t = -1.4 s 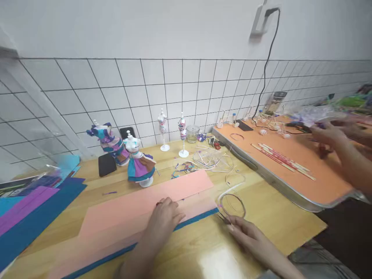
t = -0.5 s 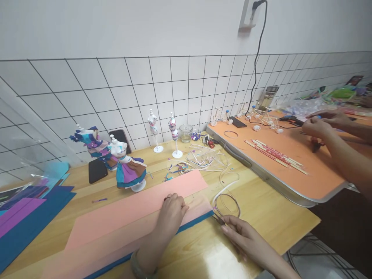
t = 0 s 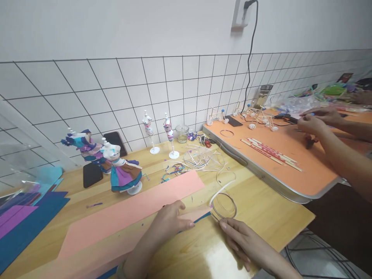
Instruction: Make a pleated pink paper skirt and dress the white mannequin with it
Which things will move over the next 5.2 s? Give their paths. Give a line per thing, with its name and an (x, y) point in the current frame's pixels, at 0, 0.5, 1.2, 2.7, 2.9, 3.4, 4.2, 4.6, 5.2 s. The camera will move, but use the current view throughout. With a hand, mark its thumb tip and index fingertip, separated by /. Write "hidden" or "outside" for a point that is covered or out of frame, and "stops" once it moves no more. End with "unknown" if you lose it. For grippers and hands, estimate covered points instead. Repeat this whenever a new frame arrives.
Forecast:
pink paper strip with blue trim: (134, 243) (137, 241) (137, 242) (157, 239) (156, 240) (153, 235) stops
yellow-and-black thread snips: (217, 219) (225, 206) (214, 196) (226, 237) (224, 233) (223, 231) (218, 223) stops
left hand: (192, 224)/(186, 211) (183, 224)/(183, 229) (184, 230)/(181, 232) (186, 225)/(181, 225) (185, 224)/(180, 223) (187, 221)/(183, 224) (184, 220)/(184, 223) (185, 220)/(182, 224) (184, 222)/(181, 226)
right hand: (218, 221)/(224, 237) (216, 206)/(218, 214) (212, 198)/(214, 208) (218, 217)/(212, 235) (215, 213)/(210, 227) (216, 212)/(210, 227) (211, 205)/(205, 220) (209, 204)/(206, 219) (213, 204)/(205, 217)

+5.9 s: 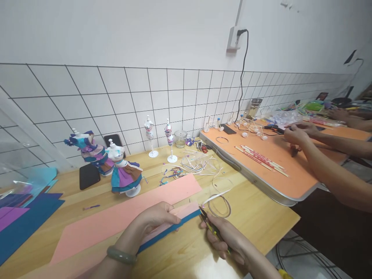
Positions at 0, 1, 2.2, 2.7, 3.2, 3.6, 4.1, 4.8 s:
pink paper strip with blue trim: (148, 239) (146, 243) (167, 224) (159, 221) (77, 237) (77, 225) (82, 218) (101, 222)
yellow-and-black thread snips: (210, 224) (214, 217) hidden (239, 165) (168, 194) (138, 234) (141, 228) (149, 215)
left hand: (180, 225)/(180, 228) (182, 226)/(179, 226) (164, 246)/(152, 233) (158, 254)/(148, 254) (91, 233)/(93, 235) (85, 210)/(85, 214) (95, 206)/(93, 207) (87, 208)/(93, 205)

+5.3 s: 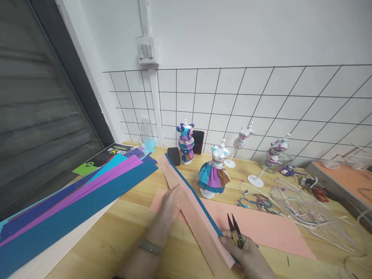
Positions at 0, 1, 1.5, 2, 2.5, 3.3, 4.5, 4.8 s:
pink paper strip with blue trim: (188, 203) (192, 198) (194, 199) (195, 198) (194, 196) (195, 196) (189, 193) (189, 194)
yellow-and-black thread snips: (236, 234) (241, 232) (246, 229) (250, 227) (250, 228) (251, 228) (243, 233) (243, 235)
left hand: (182, 186)/(186, 185) (207, 204)/(203, 200) (211, 207)/(207, 202) (203, 199)/(205, 199) (220, 217)/(215, 207) (219, 221)/(220, 213) (218, 215)/(215, 213) (222, 219)/(217, 217)
right hand: (219, 235)/(223, 247) (223, 229)/(224, 238) (228, 226)/(229, 236) (232, 223)/(233, 234) (233, 222)/(234, 233) (234, 223)/(232, 224) (228, 228)/(225, 225) (227, 229)/(224, 226)

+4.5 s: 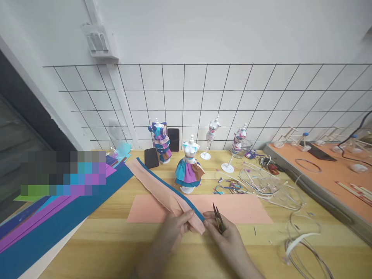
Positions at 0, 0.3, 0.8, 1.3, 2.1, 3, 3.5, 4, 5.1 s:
yellow-and-black thread snips: (219, 220) (218, 222) (216, 221) (219, 219) (219, 218) (205, 229) (205, 237) stops
left hand: (195, 210)/(193, 208) (199, 213)/(195, 212) (198, 211)/(195, 215) (195, 208)/(192, 212) (198, 210)/(195, 214) (193, 207)/(188, 202) (196, 209)/(191, 203) unknown
right hand: (205, 220)/(203, 217) (204, 221)/(202, 218) (201, 222)/(201, 218) (205, 219)/(204, 216) (204, 216)/(208, 229) (205, 218)/(202, 236) (204, 220)/(198, 241) (205, 219)/(198, 241) (206, 218)/(200, 237)

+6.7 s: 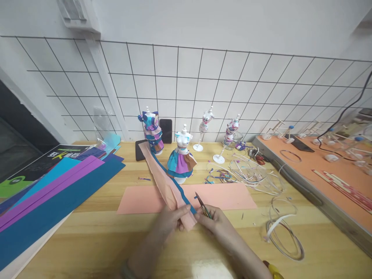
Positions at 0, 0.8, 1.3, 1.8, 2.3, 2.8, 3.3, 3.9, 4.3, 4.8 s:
pink paper strip with blue trim: (166, 184) (158, 178) (160, 179) (158, 183) (157, 183) (157, 183) (157, 182) (156, 182) (156, 183) (159, 185)
yellow-and-black thread snips: (204, 208) (201, 220) (200, 224) (200, 225) (199, 225) (199, 224) stops
left hand: (192, 205)/(191, 206) (183, 198)/(179, 197) (187, 203)/(183, 196) (188, 204)/(185, 197) (187, 204)/(185, 197) (188, 204)/(186, 201) (186, 203)/(185, 201) (187, 202)/(185, 196) (190, 206)/(189, 199) (194, 211)/(193, 203)
right hand: (194, 212)/(196, 222) (199, 205)/(194, 221) (195, 209)/(192, 224) stops

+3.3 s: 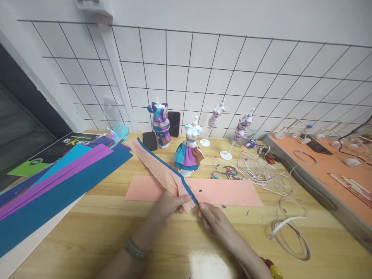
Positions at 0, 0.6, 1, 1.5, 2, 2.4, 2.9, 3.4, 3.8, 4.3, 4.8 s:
pink paper strip with blue trim: (163, 172) (163, 172) (163, 173) (165, 175) (166, 175) (167, 175) (168, 177) (168, 177) stops
left hand: (192, 195)/(190, 192) (193, 193)/(190, 188) (195, 198)/(194, 191) (199, 203)/(198, 195) (201, 202)/(199, 197) (196, 194)/(195, 197) (198, 198)/(197, 201) (199, 198)/(198, 201) (198, 198)/(197, 205) (194, 193)/(193, 195) (196, 197)/(194, 200)
right hand: (200, 202)/(199, 218) (200, 202)/(198, 217) (200, 202)/(199, 218) (201, 200)/(198, 219) (202, 200)/(200, 220) (201, 201)/(199, 219) (202, 199)/(194, 221) (203, 199)/(193, 220) (202, 199)/(193, 220) (202, 200)/(194, 216) (203, 199)/(189, 213)

